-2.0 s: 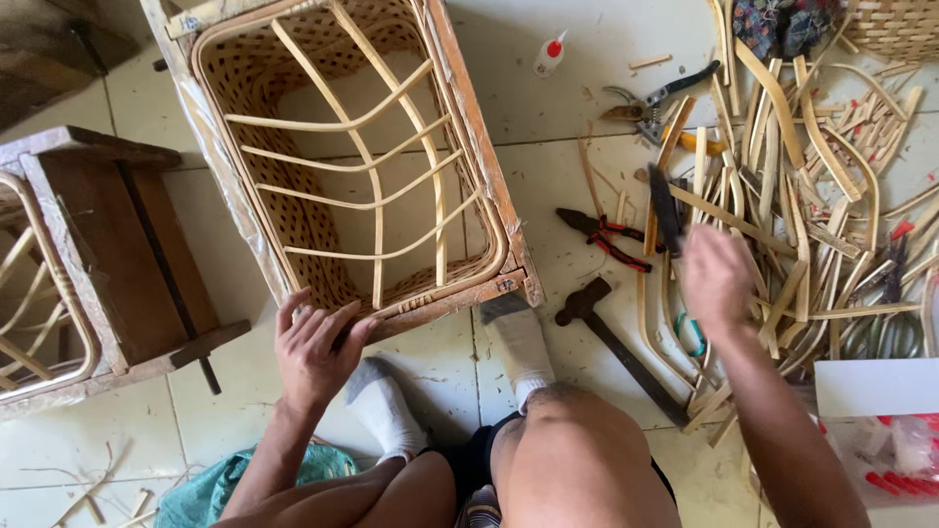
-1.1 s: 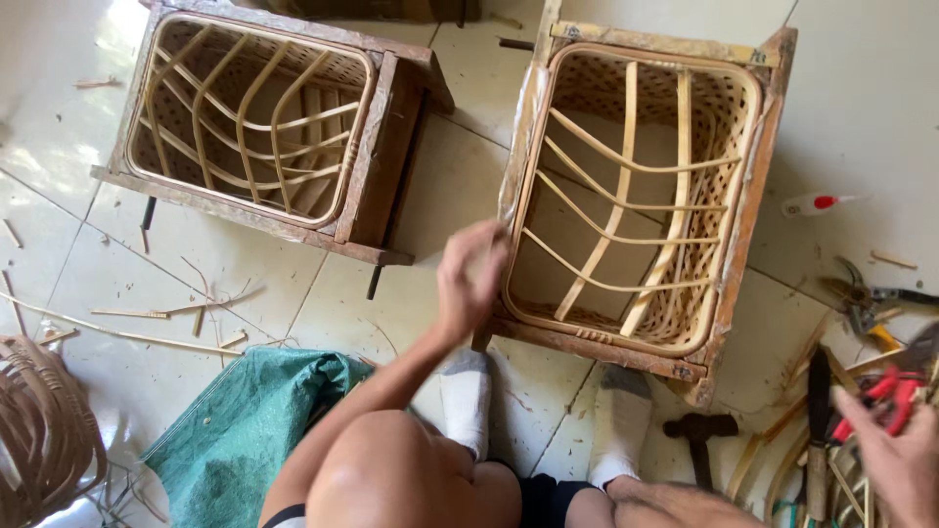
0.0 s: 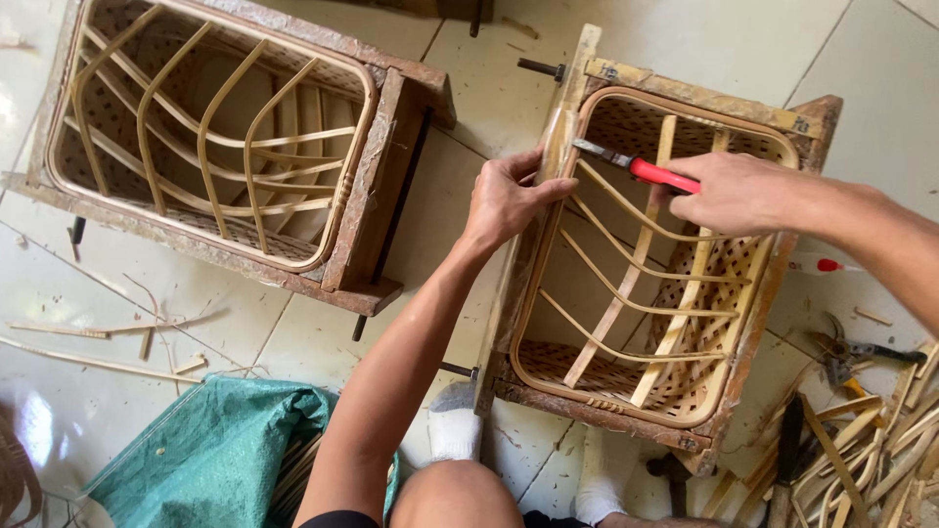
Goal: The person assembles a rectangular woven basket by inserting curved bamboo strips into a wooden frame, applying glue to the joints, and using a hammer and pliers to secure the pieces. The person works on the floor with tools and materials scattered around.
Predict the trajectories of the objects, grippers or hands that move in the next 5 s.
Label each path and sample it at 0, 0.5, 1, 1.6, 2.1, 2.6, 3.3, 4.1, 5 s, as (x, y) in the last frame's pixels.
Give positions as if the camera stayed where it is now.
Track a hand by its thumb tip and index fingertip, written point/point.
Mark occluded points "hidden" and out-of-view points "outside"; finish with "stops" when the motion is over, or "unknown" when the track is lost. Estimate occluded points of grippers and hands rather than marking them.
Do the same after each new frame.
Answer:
wooden frame with woven basket: (656, 257) (655, 262) (647, 278) (639, 269) (635, 271) (651, 255) (628, 283) (618, 288) (594, 282)
red-handled pliers: (640, 167) (646, 177) (629, 227) (632, 249) (591, 290) (634, 338) (714, 227) (827, 241) hidden
left hand: (572, 185)/(545, 149) (563, 201)/(548, 164) (552, 253)/(530, 204) (521, 291)/(512, 243) (520, 313)/(501, 258) (490, 364)/(480, 308) (564, 146)/(536, 77) (613, 132)/(633, 83) (630, 163)/(685, 131)
right hand: (683, 207)/(666, 195) (692, 230)/(676, 217) (664, 271)/(641, 248) (662, 304)/(645, 284) (628, 341)/(615, 329) (657, 399)/(642, 369) (709, 257)/(677, 244) (799, 268)/(777, 276) (650, 177)/(646, 165)

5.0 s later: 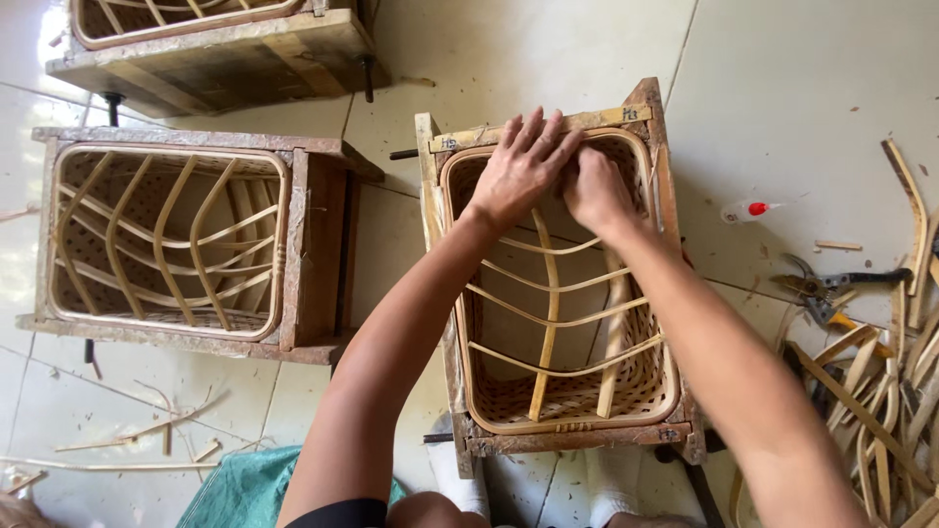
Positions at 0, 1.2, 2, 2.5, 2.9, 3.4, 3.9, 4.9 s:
wooden frame with woven basket: (555, 279) (576, 283) (547, 274) stops
red-handled pliers: hidden (708, 294) (696, 258) (559, 206) (532, 199) (557, 191) (601, 189) (633, 173)
long curved bamboo strip: (553, 293) (586, 303) (563, 276) (553, 268) (551, 280) (564, 276) (556, 282) (572, 272)
left hand: (551, 165)/(582, 124) (522, 172)/(550, 133) (502, 136)/(500, 151) (504, 131)/(505, 148) (508, 135)/(508, 152) (523, 130)/(519, 148) (533, 129)/(544, 157) (531, 158)/(523, 151)
right hand: (572, 171)/(566, 162) (549, 186)/(545, 178) (695, 282)/(709, 277) (578, 240)/(568, 232) (553, 222)/(555, 223) (584, 214)/(597, 231) (616, 224)/(603, 230) (645, 194)/(648, 237)

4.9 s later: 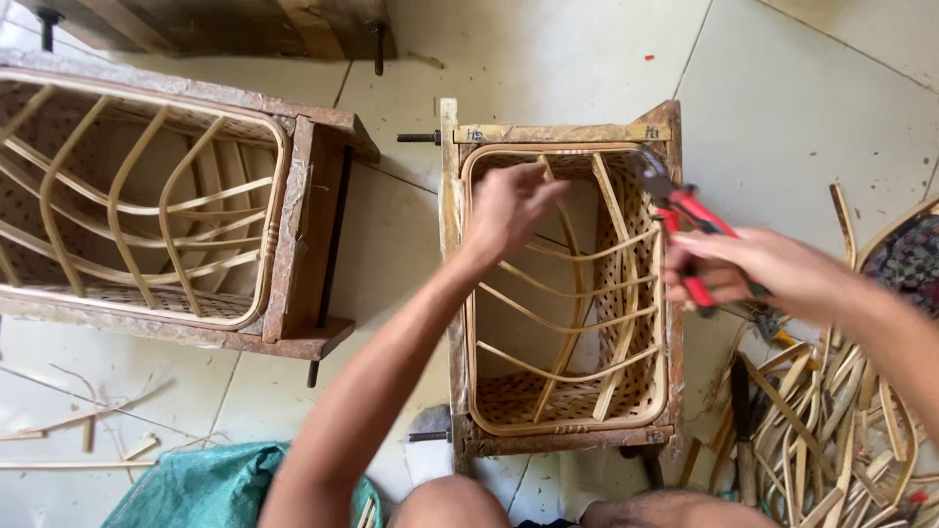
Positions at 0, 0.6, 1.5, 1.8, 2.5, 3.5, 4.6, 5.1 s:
wooden frame with woven basket: (565, 289) (582, 301) (569, 300) (584, 293) (579, 284) (551, 304) (572, 299) (494, 264)
red-handled pliers: (678, 217) (737, 379) (747, 439) stops
hammer: (650, 469) (650, 469) (652, 465) (708, 479) (600, 444) (697, 452) (682, 426) (614, 430)
left hand: (555, 178)/(540, 166) (507, 163)/(510, 120) (487, 424)/(457, 359) (482, 409)/(462, 351) (475, 392)/(459, 347) (467, 350)/(449, 305) (433, 322)/(438, 303) (400, 332)/(388, 301)
right hand: (680, 237)/(670, 276) (690, 391)/(688, 398) (673, 501)/(680, 505) (706, 495)/(703, 500) (632, 482)/(620, 446) (704, 492)/(693, 477) (674, 468)/(675, 457) (695, 512)/(692, 510)

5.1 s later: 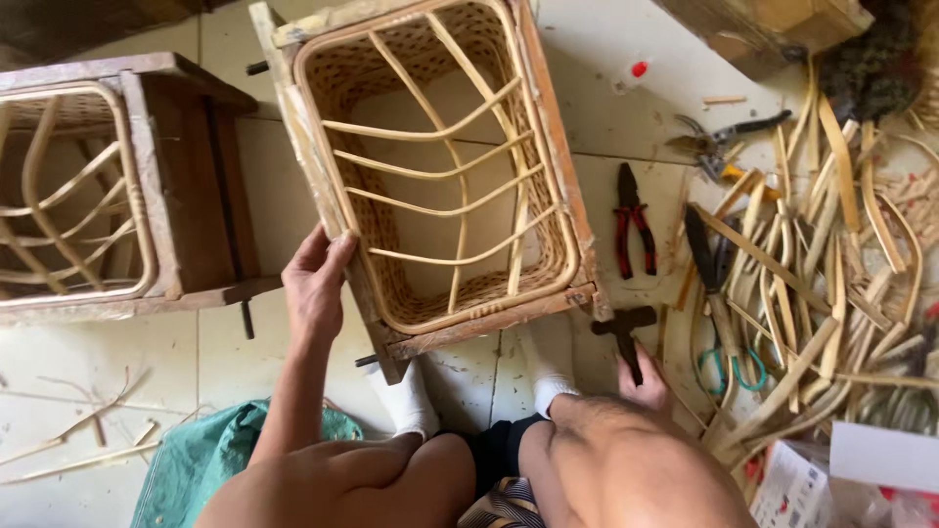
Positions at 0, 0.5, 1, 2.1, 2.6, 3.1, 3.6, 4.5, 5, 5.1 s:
wooden frame with woven basket: (436, 164) (527, 185) (522, 183) (516, 166) (518, 180) (512, 190) (530, 194) (486, 187) (494, 192) (496, 191)
red-handled pliers: (632, 220) (632, 220) (632, 220) (632, 220) (632, 220) (665, 263) (551, 216) (259, 129) (323, 122) (346, 116)
hammer: (627, 340) (778, 283) (395, 65) (630, 66) (649, 377) stops
left hand: (349, 239)/(341, 215) (454, 259)/(390, 193) (448, 259)/(389, 194) (451, 253)/(383, 181) (385, 102)/(381, 98) (388, 119)/(352, 89) (408, 108)/(363, 78) (401, 99)/(336, 65) (399, 95)/(338, 58) (399, 93)/(336, 56)
right hand: (714, 412)/(713, 411) (779, 316)/(767, 321) (409, 77)/(404, 64) (627, 127)/(631, 156) (635, 394)/(641, 389) (670, 299)/(714, 265) (712, 233)/(695, 232) (431, 142)/(442, 154) (449, 140)/(455, 139) (451, 126)/(456, 137)

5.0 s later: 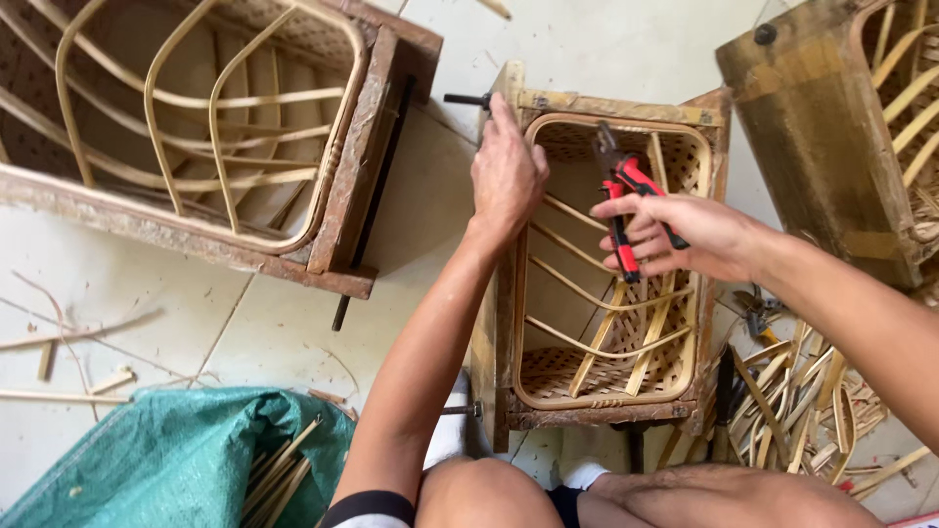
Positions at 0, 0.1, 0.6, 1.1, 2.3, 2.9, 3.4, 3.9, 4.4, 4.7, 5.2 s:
wooden frame with woven basket: (612, 264) (615, 264) (616, 253) (622, 249) (608, 251) (604, 253) (595, 240) (590, 229) stops
red-handled pliers: (627, 191) (626, 187) (619, 188) (574, 154) (678, 326) stops
glue bottle with red cap: (749, 240) (749, 240) (749, 240) (749, 240) (749, 240) (751, 224) (650, 119) (620, 98) (610, 95) (621, 95) (624, 96)
left hand: (537, 147)/(491, 92) (539, 146)/(493, 91) (539, 158)/(498, 109) (532, 193)/(503, 146) (532, 422)/(575, 394) (538, 438)/(561, 389) (510, 129)/(461, 64) stops
right hand: (629, 218)/(601, 210) (627, 204)/(599, 208) (630, 225)/(607, 215) (618, 192)/(620, 194) (682, 349)/(687, 328) (710, 225)/(723, 225) (629, 155)/(641, 120) (616, 131)/(625, 102) (609, 124)/(618, 99) (616, 118)/(629, 97) (624, 121)/(632, 101)

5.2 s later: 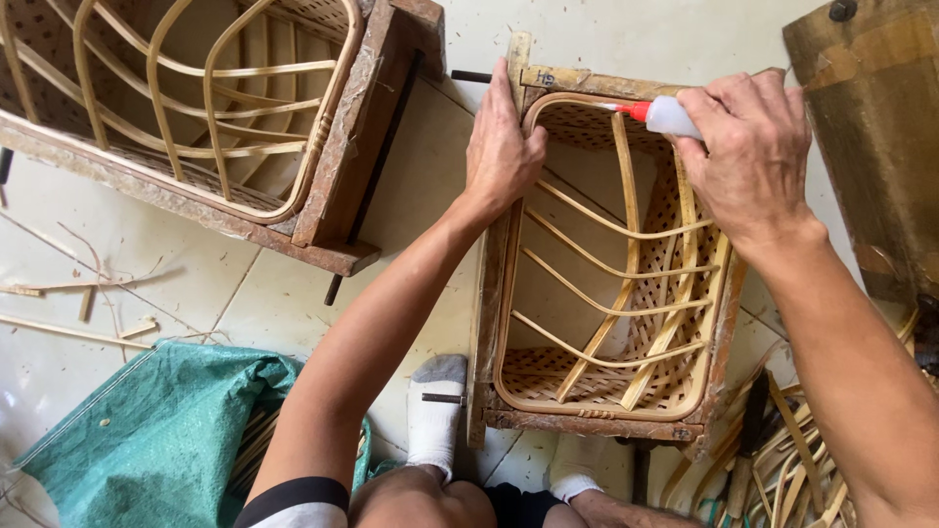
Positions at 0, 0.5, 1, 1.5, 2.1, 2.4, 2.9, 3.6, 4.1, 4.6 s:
wooden frame with woven basket: (613, 257) (613, 258) (613, 259) (611, 263) (605, 266) (603, 266) (594, 257) (600, 258) (606, 262) (595, 258)
glue bottle with red cap: (666, 116) (694, 124) (721, 127) (757, 135) (807, 156) (797, 157) (750, 253) (752, 283) (746, 264) (739, 272)
left hand: (537, 129)/(492, 54) (533, 130)/(492, 53) (532, 131)/(493, 54) (530, 132)/(497, 55) (530, 135)/(500, 56) (529, 133)/(501, 56) (518, 130)/(495, 48) (518, 128)/(491, 48) (523, 134)/(488, 55) (512, 134)/(481, 56)
right hand: (678, 135)/(692, 111) (702, 135)/(719, 118) (737, 139)/(748, 126) (761, 147)/(779, 129) (802, 169)/(829, 151) (798, 176)/(820, 158) (753, 262)/(739, 263) (753, 288)/(741, 286) (747, 271)/(737, 276) (743, 278)/(729, 284)

